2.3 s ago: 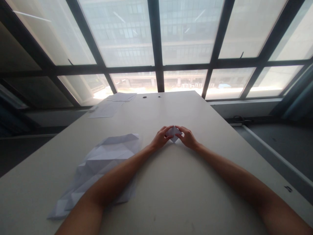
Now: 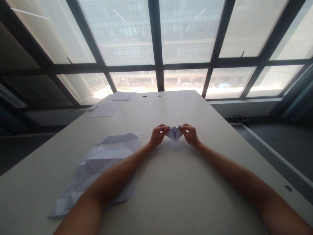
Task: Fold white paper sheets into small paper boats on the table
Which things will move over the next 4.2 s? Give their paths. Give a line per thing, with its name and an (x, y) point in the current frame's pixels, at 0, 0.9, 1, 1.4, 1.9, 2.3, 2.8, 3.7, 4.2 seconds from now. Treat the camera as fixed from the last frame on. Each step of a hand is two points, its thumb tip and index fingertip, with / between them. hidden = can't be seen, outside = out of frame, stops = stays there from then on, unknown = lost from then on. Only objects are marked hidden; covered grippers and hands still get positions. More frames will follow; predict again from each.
small white folded paper boat: (174, 133) (174, 125) (174, 125) (173, 127) (173, 130) stops
left hand: (170, 128)/(171, 129) (163, 124)/(162, 126) (162, 124)/(161, 126) (164, 125)/(163, 127) (164, 130)/(166, 125) (167, 128)/(168, 125) (167, 128)/(167, 121) (170, 129)/(172, 134) (170, 130)/(171, 136)
right hand: (180, 128)/(179, 131) (185, 124)/(185, 124) (186, 124)/(185, 124) (183, 125)/(183, 125) (182, 128)/(181, 128) (182, 128)/(180, 125) (184, 125)/(180, 130) (181, 126)/(176, 133) (179, 128)/(175, 133)

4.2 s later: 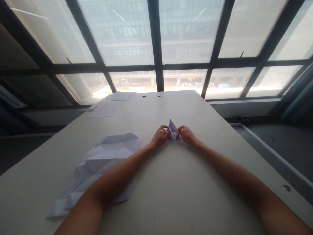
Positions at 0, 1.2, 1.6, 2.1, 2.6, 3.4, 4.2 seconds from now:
left hand: (170, 130)/(171, 136) (174, 137)/(178, 132) (174, 134)/(172, 126) (170, 130)/(171, 129) (170, 130)/(170, 132) (172, 133)/(172, 133) (172, 133)/(172, 133)
right hand: (178, 128)/(175, 133) (176, 132)/(176, 135) (176, 131)/(177, 129) (172, 135)/(174, 137) (172, 138)/(177, 141) (172, 137)/(176, 139) (172, 141)/(173, 142)

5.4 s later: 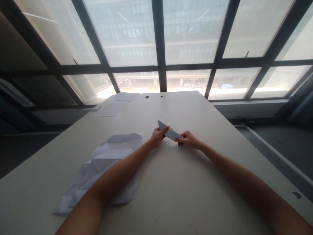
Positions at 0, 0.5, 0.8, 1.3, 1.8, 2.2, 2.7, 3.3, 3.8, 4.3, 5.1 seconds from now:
small white folded paper boat: (171, 133) (175, 138) (172, 134) (169, 135) (175, 124) (172, 123) (176, 126) (177, 136) (175, 135) (178, 136) (178, 134)
left hand: (168, 127)/(168, 128) (176, 136)/(175, 132) (172, 130)/(171, 130) (160, 121)/(162, 123) (175, 132)/(173, 122) (172, 129)/(169, 123) (177, 134)/(173, 125) (176, 134)/(176, 135) (175, 135)/(175, 135) (174, 137)/(178, 132) (175, 138)/(177, 133)
right hand: (176, 140)/(178, 144) (175, 138)/(180, 142) (175, 141)/(181, 144) (177, 140)/(180, 145) (180, 136)/(178, 136) (178, 138)/(174, 130) (179, 130)/(177, 134) (177, 133)/(180, 138) (177, 135)/(179, 139) (178, 136)/(177, 133) (181, 136)/(177, 132)

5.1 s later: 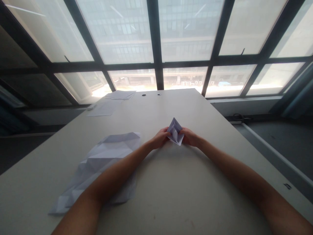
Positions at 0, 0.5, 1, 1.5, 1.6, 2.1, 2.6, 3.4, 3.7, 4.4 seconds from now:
small white folded paper boat: (176, 132) (176, 132) (174, 131) (171, 132) (171, 132) (170, 132) (188, 115) (193, 114) stops
left hand: (172, 136)/(175, 131) (172, 136)/(175, 133) (173, 133)/(174, 132) (166, 128)/(167, 127) (163, 125)/(165, 126) (158, 123)/(161, 124) (158, 124)/(161, 124) (157, 124)/(160, 125) (158, 125)/(162, 127) (169, 132)/(168, 135)
right hand: (178, 134)/(174, 130) (178, 133)/(176, 129) (177, 132)/(175, 128) (179, 125)/(179, 128) (176, 125)/(177, 129) (169, 131)/(172, 130) (190, 113)/(191, 114) (197, 106)/(198, 108) (197, 101)/(196, 105) (173, 133)/(174, 137)

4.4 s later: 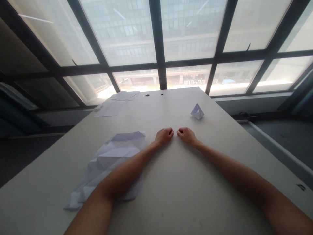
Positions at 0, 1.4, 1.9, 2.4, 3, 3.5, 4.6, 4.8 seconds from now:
creased white paper sheet: (121, 159) (122, 163) (152, 149) (179, 143) stops
left hand: (173, 131)/(172, 134) (141, 129)/(144, 132) (150, 127)/(153, 124) (179, 136)/(181, 130) (175, 136)/(171, 127) (173, 133)/(173, 127) (178, 145)/(179, 132) (177, 144)/(179, 131)
right hand: (178, 132)/(179, 136) (143, 142)/(144, 140) (168, 126)/(166, 126) (191, 124)/(190, 122) (180, 133)/(182, 125) (183, 132)/(181, 124) (181, 133)/(179, 127) (178, 138)/(175, 129)

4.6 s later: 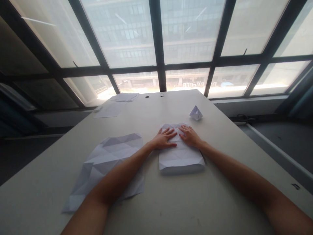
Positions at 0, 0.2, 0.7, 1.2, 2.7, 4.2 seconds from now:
creased white paper sheet: (179, 146) (179, 146) (177, 146) (177, 146) (175, 141) (174, 133)
left hand: (176, 146)/(178, 133) (176, 145)/(177, 132) (175, 144)/(176, 131) (174, 142)/(177, 133) (171, 138)/(175, 137) (159, 125)/(159, 123)
right hand: (180, 135)/(178, 128) (177, 139)/(174, 130) (177, 145)/(173, 131) (178, 143)/(173, 133) unknown

